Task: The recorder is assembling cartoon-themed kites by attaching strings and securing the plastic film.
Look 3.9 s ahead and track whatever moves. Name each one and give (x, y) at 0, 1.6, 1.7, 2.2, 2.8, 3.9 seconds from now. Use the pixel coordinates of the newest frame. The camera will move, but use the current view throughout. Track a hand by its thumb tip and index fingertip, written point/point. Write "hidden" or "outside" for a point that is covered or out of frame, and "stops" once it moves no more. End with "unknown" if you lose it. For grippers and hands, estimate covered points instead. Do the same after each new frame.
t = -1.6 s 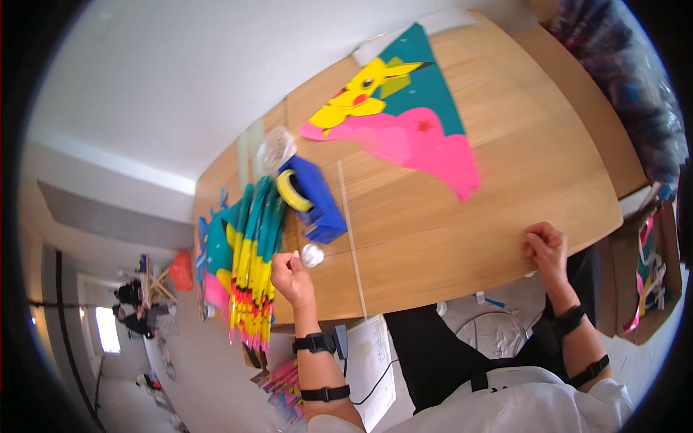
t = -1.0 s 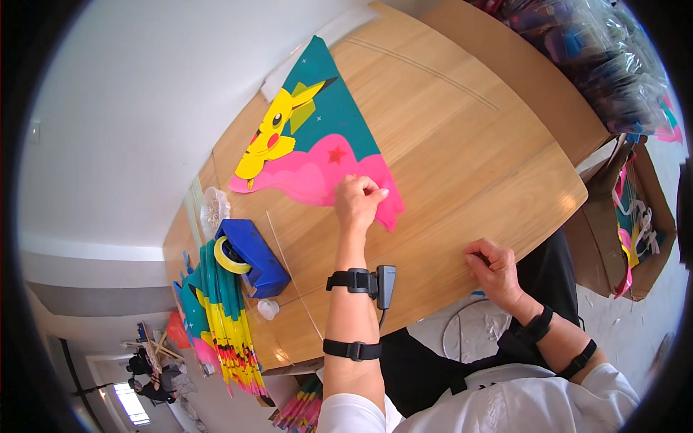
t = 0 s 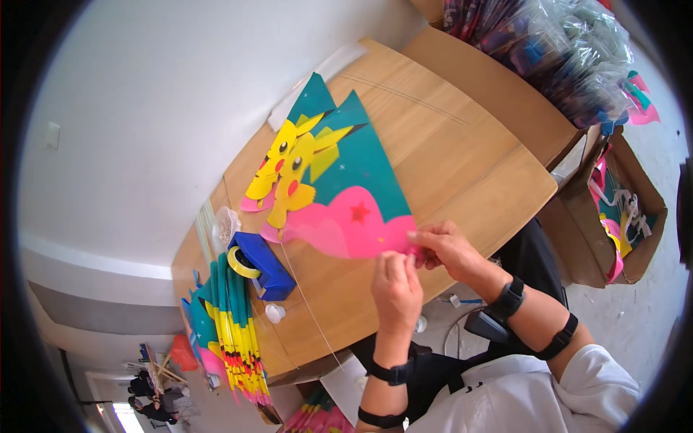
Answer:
Pikachu kite film: (338, 184) (417, 232) (415, 231) (423, 235) (420, 231) (411, 224)
left hand: (410, 258)/(405, 259) (415, 291)/(414, 276) (414, 290)/(411, 278) (407, 284)/(404, 274) (337, 164)/(329, 160) (412, 275)/(399, 240)
right hand: (412, 233)/(410, 248) (444, 309)/(438, 302) (443, 308)/(437, 301) (448, 310)/(452, 306) (470, 320)/(472, 317) (423, 306)/(418, 271)

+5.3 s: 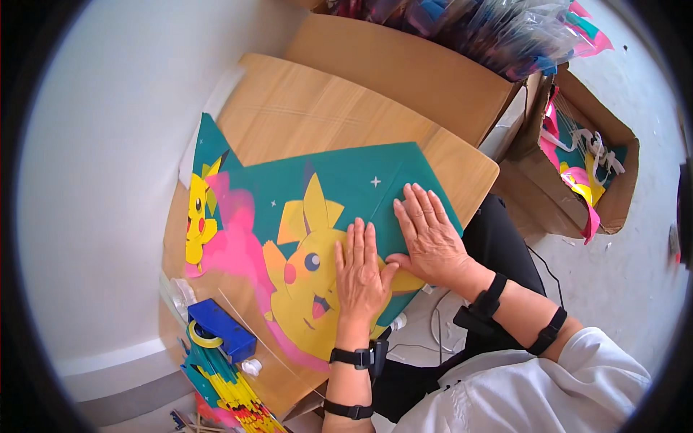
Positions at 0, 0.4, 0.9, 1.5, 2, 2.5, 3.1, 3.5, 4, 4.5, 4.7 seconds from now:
thin white kite rod: (309, 117) (309, 117) (309, 117) (295, 111) (280, 200) (352, 222) (367, 237) stops
left hand: (400, 257)/(370, 222) (312, 277)/(280, 259) (339, 319)/(306, 306) (339, 312)/(306, 300) (342, 299)/(305, 289) (330, 318)/(328, 312) (328, 307)/(328, 298) (326, 305)/(326, 296) (339, 285)/(335, 277) (354, 248)/(352, 245) (353, 249)/(350, 244)

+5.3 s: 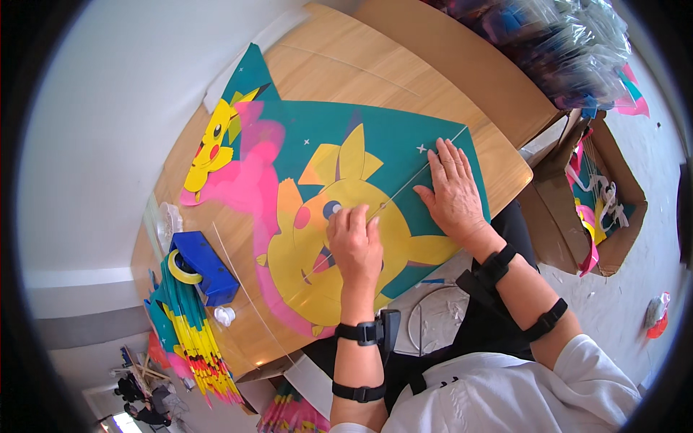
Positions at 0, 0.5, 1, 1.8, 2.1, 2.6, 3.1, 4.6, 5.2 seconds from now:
long thin white rod: (245, 292) (245, 292) (266, 300) (274, 306) (275, 332) (284, 353) (289, 357) (240, 276) (240, 276)
long clear tape strip: hidden hidden hidden hidden hidden hidden (209, 303) (295, 357) (300, 354)
left hand: (372, 220)/(367, 208) (282, 346)/(274, 348) (297, 332)/(298, 337) (324, 343)/(325, 350) (309, 372)/(315, 372) (210, 283)/(213, 280) (208, 303)/(209, 306) (372, 421)/(372, 423) (381, 413)/(382, 416)
right hand: (421, 186)/(436, 151) (348, 290)/(352, 287) (293, 324)/(304, 326) (296, 319)/(307, 316) (300, 353)/(309, 357) (317, 375)/(326, 380) (313, 372)/(319, 374) (234, 284)/(243, 288) (232, 295)/(238, 296)

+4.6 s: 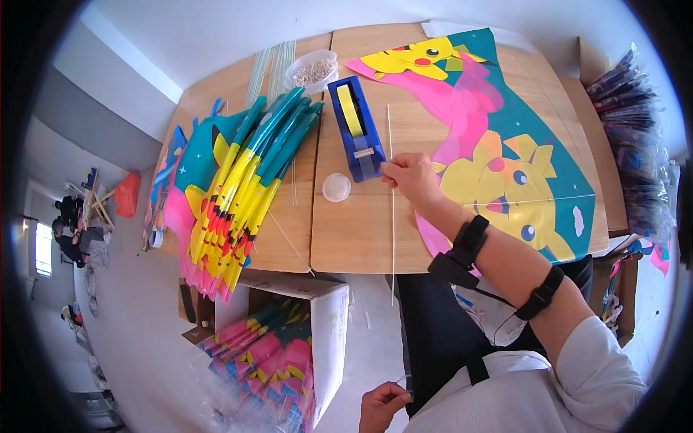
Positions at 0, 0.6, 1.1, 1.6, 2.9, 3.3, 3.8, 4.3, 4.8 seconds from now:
long clear tape strip: (396, 281) (392, 283) (381, 276) (363, 294) (544, 198) (543, 199) (538, 200) (533, 203) (531, 205)
left hand: (407, 397)/(405, 399) (400, 393)/(398, 397) (393, 390)/(393, 394) (371, 402)/(374, 402) (436, 202)/(435, 205) (437, 206)/(435, 208) (443, 204)/(440, 204) (446, 206)/(442, 206) (444, 210)/(440, 212)
right hand: (384, 167)/(389, 176) (378, 173)/(382, 180) (363, 160)/(368, 164) (350, 188)/(354, 188) (593, 199)/(594, 203) stops

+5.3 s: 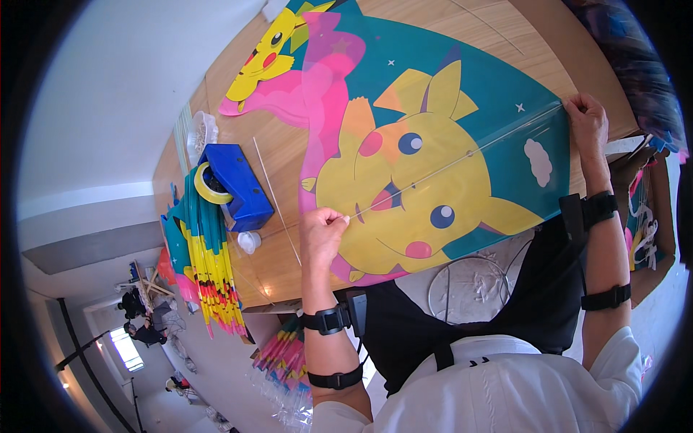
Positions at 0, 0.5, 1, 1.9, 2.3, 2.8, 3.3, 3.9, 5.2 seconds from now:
Pikachu kite film: (422, 157) (422, 157) (422, 157) (417, 121) (418, 119) (464, 147) (439, 140) (407, 165) (415, 172)
thin white kite rod: (455, 162) (455, 162) (455, 162) (480, 130) (483, 128) (475, 135) (454, 182) stops
long clear tape strip: (455, 160) (452, 161) (467, 153) (509, 124) (515, 123) (506, 133) hidden hidden hidden
left hand: (346, 218)/(343, 222) (333, 223)/(320, 232) (464, 210)/(436, 166) (548, 98)/(554, 87) (554, 98)/(559, 94) (551, 102)/(545, 98) (472, 180)/(465, 163) (435, 281)/(438, 252) (439, 292)/(446, 277)

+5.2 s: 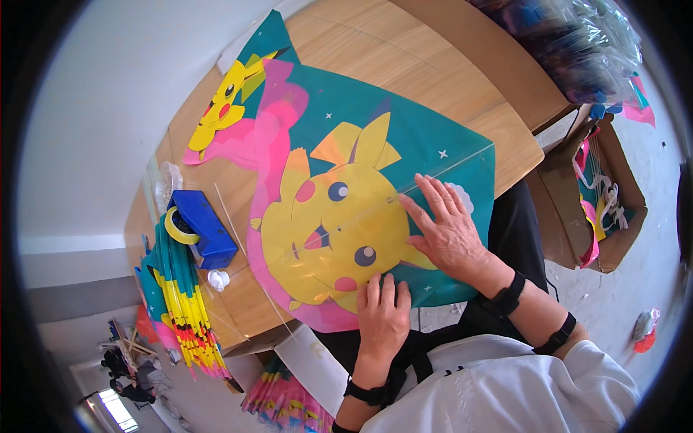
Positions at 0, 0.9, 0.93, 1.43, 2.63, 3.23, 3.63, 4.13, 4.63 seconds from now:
short clear tape strip: hidden hidden hidden hidden hidden (209, 268) (216, 275) (227, 280) (252, 296)
left hand: (399, 300)/(402, 285) (424, 295)/(395, 260) (420, 287)/(386, 248) (399, 252)/(372, 218) (197, 273)/(198, 277) (208, 277)/(211, 279) (220, 285)/(223, 288) (239, 293)/(241, 297) (264, 312)/(263, 312)
right hand: (415, 241)/(409, 202) (420, 231)/(411, 192) (421, 231)/(411, 192) (412, 241)/(400, 202) (410, 231)/(408, 187) (268, 265)/(259, 249) (225, 255)/(219, 243) (215, 260)/(221, 263) (245, 277)/(250, 275)

